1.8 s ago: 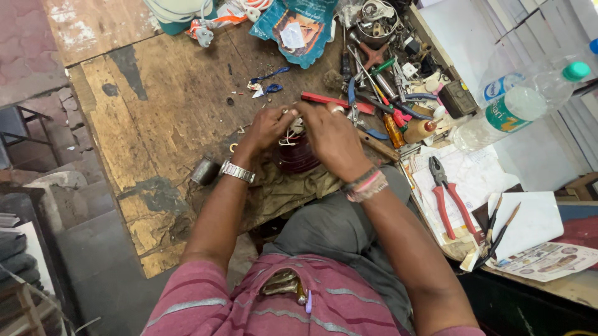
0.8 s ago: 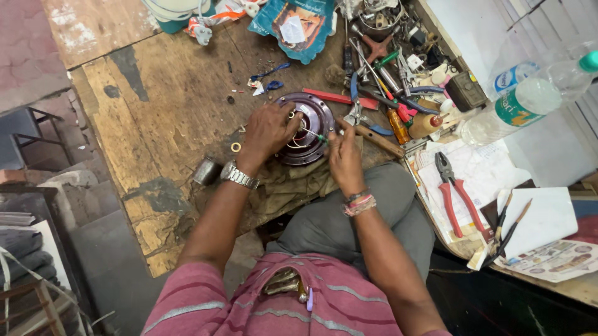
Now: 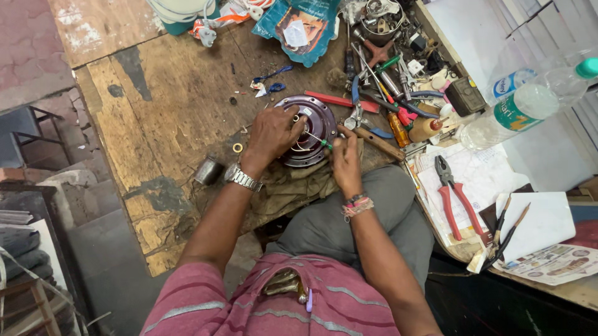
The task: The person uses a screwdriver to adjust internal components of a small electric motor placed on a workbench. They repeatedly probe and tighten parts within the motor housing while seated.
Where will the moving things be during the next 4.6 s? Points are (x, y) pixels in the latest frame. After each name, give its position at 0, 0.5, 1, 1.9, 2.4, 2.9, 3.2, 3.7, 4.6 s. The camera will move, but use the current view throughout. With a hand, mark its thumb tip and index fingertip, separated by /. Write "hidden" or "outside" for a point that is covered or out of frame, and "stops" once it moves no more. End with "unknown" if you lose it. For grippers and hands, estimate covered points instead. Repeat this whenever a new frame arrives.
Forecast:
small green-handled screwdriver: (322, 142) (327, 142) (337, 148) (335, 149) stops
left hand: (305, 118)/(297, 109) (297, 127)/(288, 106) (300, 144)/(298, 139) (294, 140)/(293, 137) (296, 140)/(293, 139) (297, 139)/(293, 139) (297, 139)/(294, 138) (299, 138)/(295, 134) (300, 137)/(299, 132)
right hand: (333, 141)/(338, 130) (328, 148)/(332, 138) stops

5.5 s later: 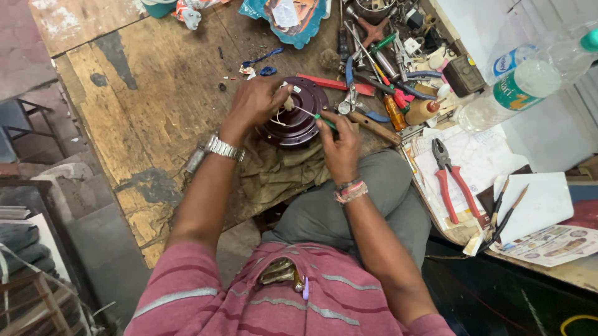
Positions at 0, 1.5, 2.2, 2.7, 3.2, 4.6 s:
left hand: (289, 87)/(279, 91) (295, 87)/(285, 84) (294, 87)/(280, 86) (295, 88)/(280, 84) (295, 88)/(281, 84) (292, 107)/(278, 87)
right hand: (319, 122)/(323, 114) (312, 124)/(318, 115) (314, 120)/(317, 111) (319, 116)/(331, 93) (321, 114)/(333, 95) (321, 128)/(323, 118)

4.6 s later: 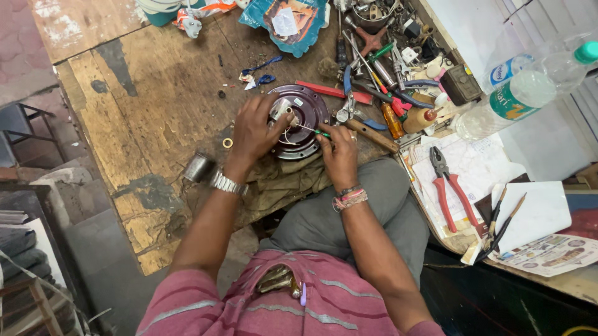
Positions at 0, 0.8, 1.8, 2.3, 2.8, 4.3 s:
small green-handled screwdriver: (318, 133) (319, 141) (314, 146) (311, 148) (296, 151) (314, 140)
left hand: (290, 115)/(276, 95) (287, 133)/(285, 126) (291, 130)/(289, 126) (292, 130)/(290, 126) (289, 140)/(289, 133) (291, 133)/(286, 133)
right hand: (319, 136)/(321, 126) (312, 142)/(315, 137) (304, 145)/(312, 119) (301, 147)/(306, 122) (303, 147)/(294, 129) (306, 139)/(307, 123)

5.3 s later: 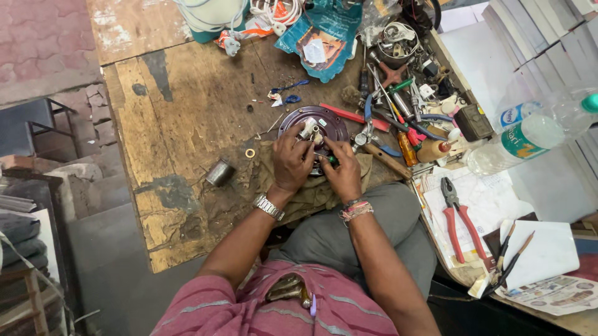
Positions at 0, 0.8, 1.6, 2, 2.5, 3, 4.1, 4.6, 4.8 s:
small green-handled screwdriver: (329, 159) (327, 162) (328, 162) (328, 162) (328, 162) (338, 161) (323, 149) (342, 159) (339, 158)
right hand: (322, 159)/(325, 137) (321, 162)/(323, 141) (320, 163)/(323, 141) (320, 162)/(323, 141) (321, 162)/(324, 141) (330, 164)/(336, 149) (325, 158)/(326, 149) (336, 158)/(341, 151) (332, 157)/(335, 151)

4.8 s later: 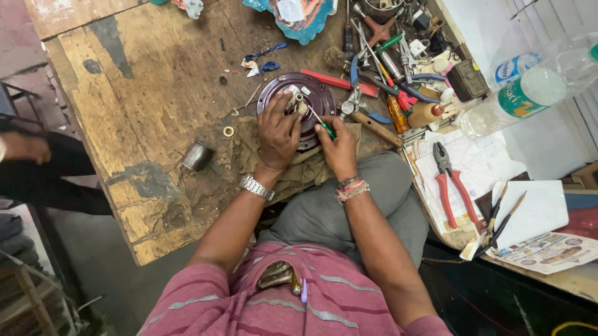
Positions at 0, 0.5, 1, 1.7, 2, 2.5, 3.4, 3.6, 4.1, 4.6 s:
small green-handled screwdriver: (325, 127) (327, 114) (327, 100) (324, 97) (320, 98) (319, 102) (308, 139) (309, 139) (332, 127) (331, 128)
left hand: (299, 118)/(298, 114) (306, 125)/(283, 91) (301, 124)/(284, 89) (298, 122)/(288, 117) (294, 120)/(288, 117) (295, 122)/(292, 119) (300, 131)/(298, 125) (300, 131)/(297, 127) (292, 124)/(287, 124) (294, 122)/(288, 124)
right hand: (317, 127)/(321, 121) (330, 122)/(328, 110) (327, 107)/(322, 100) (323, 104)/(316, 97) (322, 103)/(313, 98) (323, 106)/(317, 99) (310, 131)/(305, 123) (310, 133)/(304, 123) (322, 118)/(330, 106) (321, 119)/(326, 108)

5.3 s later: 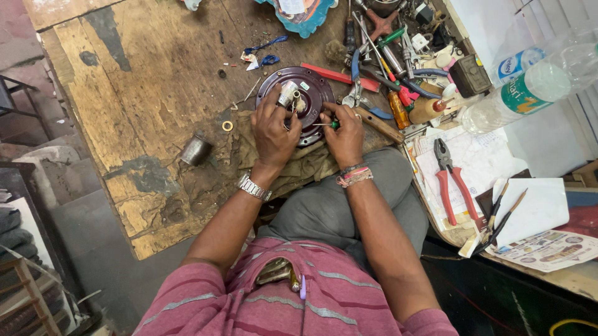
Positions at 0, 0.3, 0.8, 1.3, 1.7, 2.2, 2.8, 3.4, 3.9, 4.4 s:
round maroon fan motor: (295, 105) (296, 106) (298, 106) (287, 99) (282, 92) stops
small green-handled screwdriver: (331, 124) (331, 124) (344, 122) (318, 106) (311, 87) (304, 82) (296, 79) stops
left hand: (294, 116)/(288, 115) (294, 114)/(287, 117) (305, 101)/(283, 76) (287, 69)/(279, 69) (284, 49)/(271, 63) (282, 48)/(269, 63) (283, 49)/(268, 64) (284, 49)/(271, 65) (284, 49)/(271, 61) (285, 49)/(274, 60)
right hand: (322, 115)/(326, 105) (322, 117)/(328, 104) (332, 123)/(340, 116) (323, 116)/(330, 104) (312, 90)/(318, 83) (303, 83)/(310, 77) (299, 82)/(305, 77) (302, 83)/(308, 77) (293, 90)/(290, 71) (295, 81)/(301, 59)

